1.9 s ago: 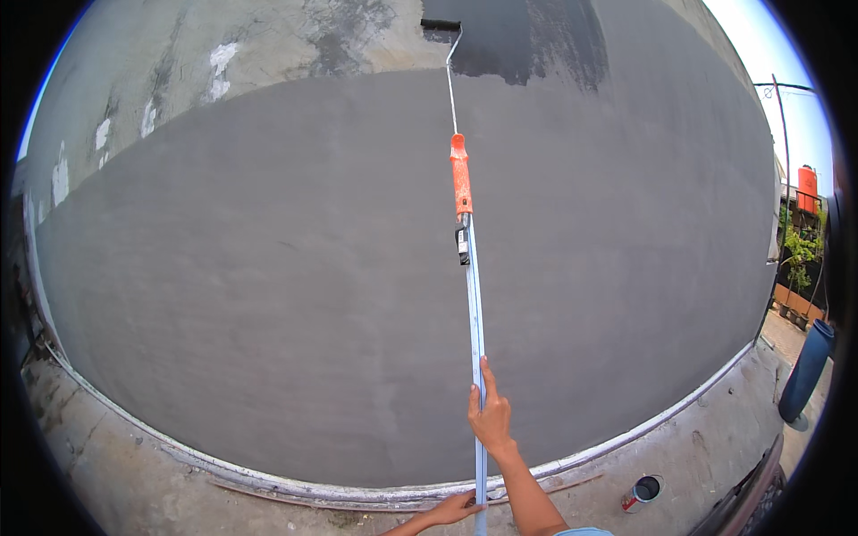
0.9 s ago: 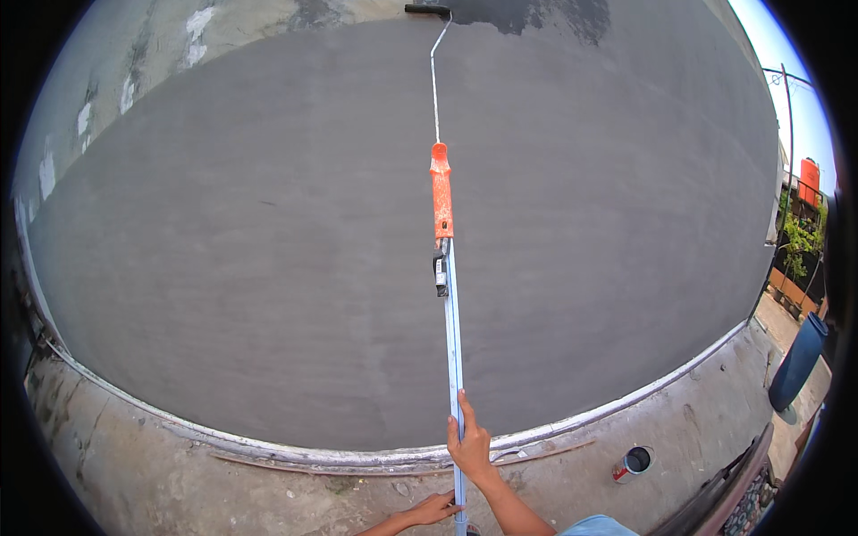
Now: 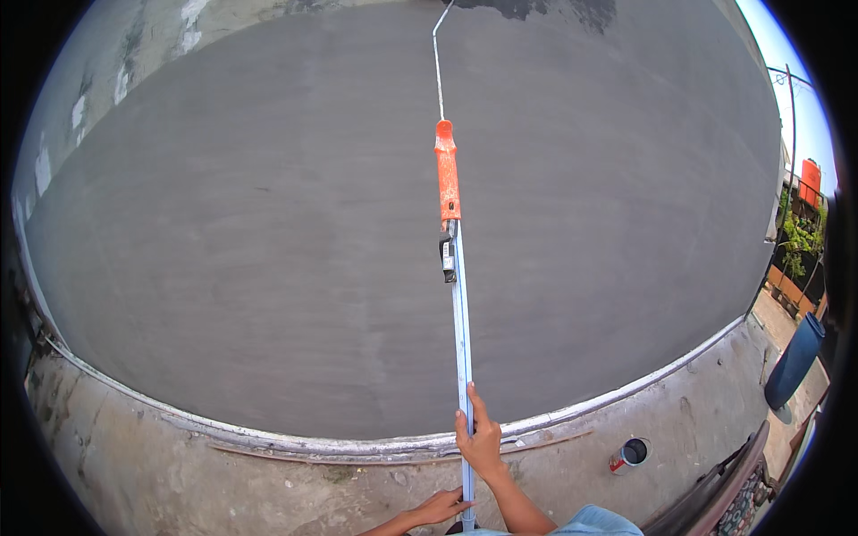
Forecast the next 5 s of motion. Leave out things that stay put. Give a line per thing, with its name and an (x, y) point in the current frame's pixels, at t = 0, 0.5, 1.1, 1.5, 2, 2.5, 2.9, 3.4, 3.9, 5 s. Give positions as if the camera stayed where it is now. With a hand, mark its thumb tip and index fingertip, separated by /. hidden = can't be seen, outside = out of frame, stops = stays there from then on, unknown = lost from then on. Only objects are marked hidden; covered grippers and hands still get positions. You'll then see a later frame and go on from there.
paint roller with orange handle on a long white pole: (459, 281) (452, 206) (467, 244) (455, 286) (462, 221) (460, 288) (464, 301) (462, 297) (459, 94) (537, 274)
left hand: (473, 503)/(467, 496) (473, 453)/(462, 450) (480, 501)/(475, 494) (461, 496)/(458, 489) (480, 465)/(469, 458) (472, 492)/(467, 484) (472, 496)/(470, 487) (469, 494)/(467, 483) (470, 407)/(461, 382) (444, 497)/(438, 482)
right hand: (460, 415)/(472, 384) (456, 346)/(470, 313) (467, 398)/(483, 363) (451, 411)/(463, 383) (463, 362)/(475, 330) (459, 411)/(472, 383) (460, 415)/(473, 389) (458, 411)/(470, 385) (464, 223)/(478, 187) (495, 392)/(510, 370)

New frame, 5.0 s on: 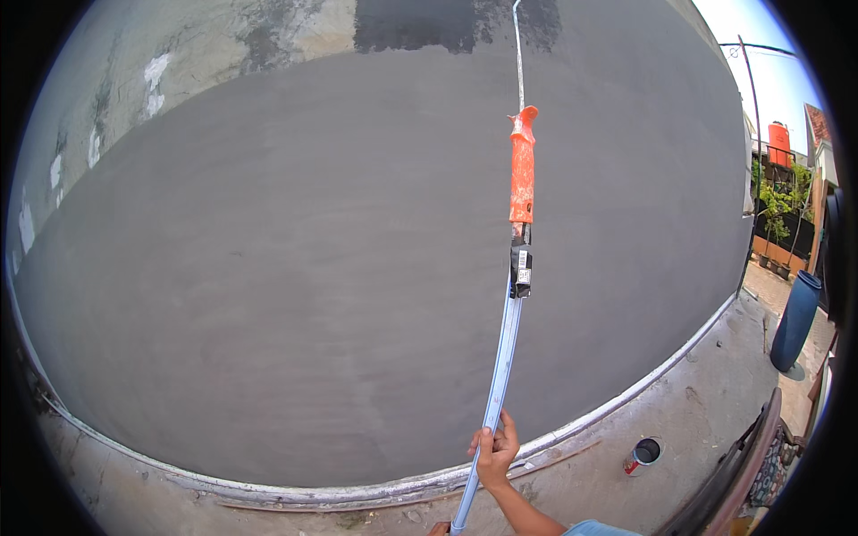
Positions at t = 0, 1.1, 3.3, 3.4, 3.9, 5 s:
paint roller with orange handle on a long white pole: (512, 306) (591, 472) (611, 477) (610, 475) (594, 485) (578, 504)
left hand: (457, 530)/(448, 516) outside outside outside outside outside
right hand: (484, 427)/(496, 404) (556, 487)/(553, 493) (579, 496)/(576, 504) (578, 494)/(574, 501) (564, 502)/(562, 510) (538, 523)/(539, 528)

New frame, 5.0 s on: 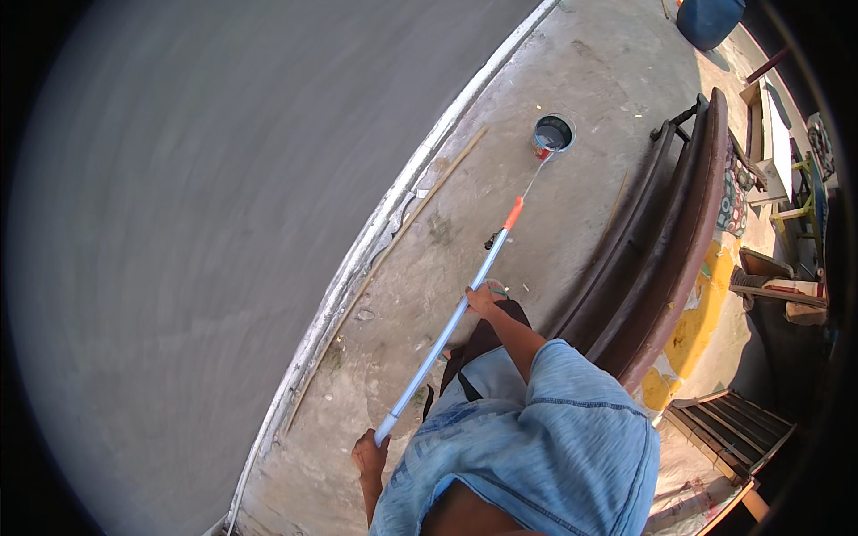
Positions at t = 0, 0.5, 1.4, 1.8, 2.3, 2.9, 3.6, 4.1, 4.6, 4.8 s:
paint roller with orange handle on a long white pole: (492, 256) (489, 262) (486, 236) (501, 235) (517, 259) (481, 258) hidden hidden hidden hidden
left hand: (387, 439)/(377, 440) (383, 430)/(375, 428) (398, 415)/(390, 415) (405, 406)/(397, 405) (426, 433)/(417, 432) (413, 429)/(405, 426) (327, 383)/(318, 380) (186, 409)/(173, 382) (112, 438)/(101, 401) (80, 448)/(70, 407)
right hand: (463, 289)/(469, 288) (464, 291)/(469, 290) (465, 268)/(476, 267) (480, 261)/(486, 266) (496, 288)/(506, 290) (463, 284)/(464, 294) (226, 454)/(189, 422) unknown

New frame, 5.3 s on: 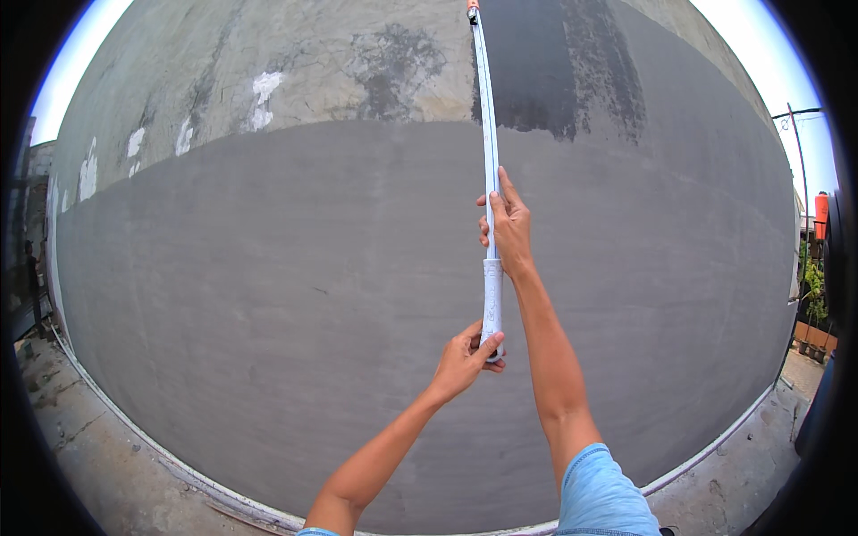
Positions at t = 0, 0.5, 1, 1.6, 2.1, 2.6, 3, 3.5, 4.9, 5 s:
paint roller with orange handle on a long white pole: (480, 47) (481, 40) (487, 33) (481, 68) (489, 28) (482, 70) (492, 30) (483, 87) (473, 71) (477, 65)
left hand: (503, 331)/(500, 325) (507, 316)/(504, 311) (527, 344)/(523, 335) (508, 413)/(505, 408) (536, 334)/(528, 331) (510, 441)/(498, 430) (547, 386)/(528, 379) (505, 449)/(492, 442) (504, 463)/(501, 458) (507, 414)/(500, 420)
right hand: (492, 195)/(498, 170) (495, 177)/(500, 155) (509, 177)/(516, 149) (502, 267)/(507, 234) (514, 165)/(518, 138) (500, 274)/(507, 237) (517, 173)/(525, 144) (497, 303)/(508, 265) (495, 258)/(510, 217) (496, 228)/(508, 196)

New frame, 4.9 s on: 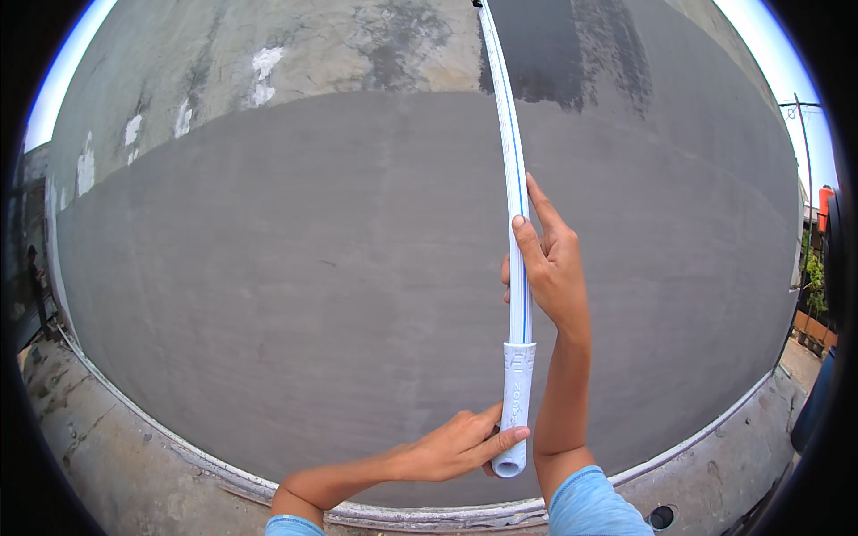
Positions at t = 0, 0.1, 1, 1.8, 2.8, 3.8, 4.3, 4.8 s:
paint roller with orange handle on a long white pole: (491, 40) (493, 35) (486, 67) (490, 105) (493, 101) (508, 77) (492, 44) (499, 155)
left hand: (525, 425)/(519, 422) (526, 376)/(517, 384) (496, 493)/(496, 486) (484, 518)/(477, 510) (511, 478)/(504, 475) (505, 421)/(509, 425) (509, 399)/(505, 391) (478, 492)/(480, 451)
right hand: (514, 221)/(526, 182) (512, 192)/(523, 162) (503, 300)/(519, 240) (494, 384)/(514, 329) (511, 349)/(526, 301) (544, 302)/(553, 260) (509, 212)/(522, 179) (497, 405)/(517, 370)

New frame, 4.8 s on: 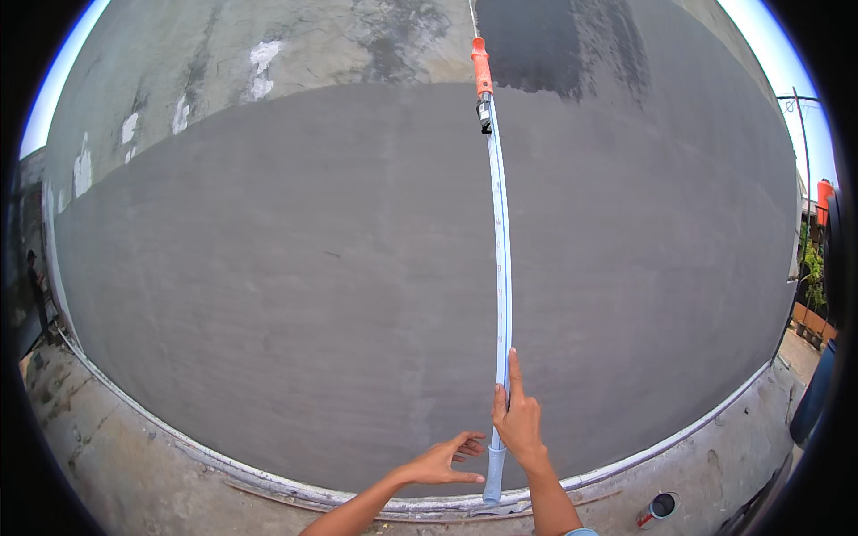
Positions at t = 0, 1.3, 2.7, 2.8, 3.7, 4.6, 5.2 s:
paint roller with orange handle on a long white pole: (495, 145) (498, 158) (488, 143) (482, 159) (498, 169) (485, 276) (479, 172)
left hand: (483, 477)/(482, 437) (486, 409)/(484, 393) (501, 331)/(500, 322) (492, 336)/(491, 330) (514, 371)/(510, 357) (486, 470)/(485, 450) (484, 349)/(482, 335)
right hand: (498, 390)/(517, 355) (502, 431)/(522, 390) (491, 373)/(507, 336) (482, 374)/(497, 343) (500, 415)/(518, 379) (471, 506)/(470, 489) (472, 386)/(489, 356)

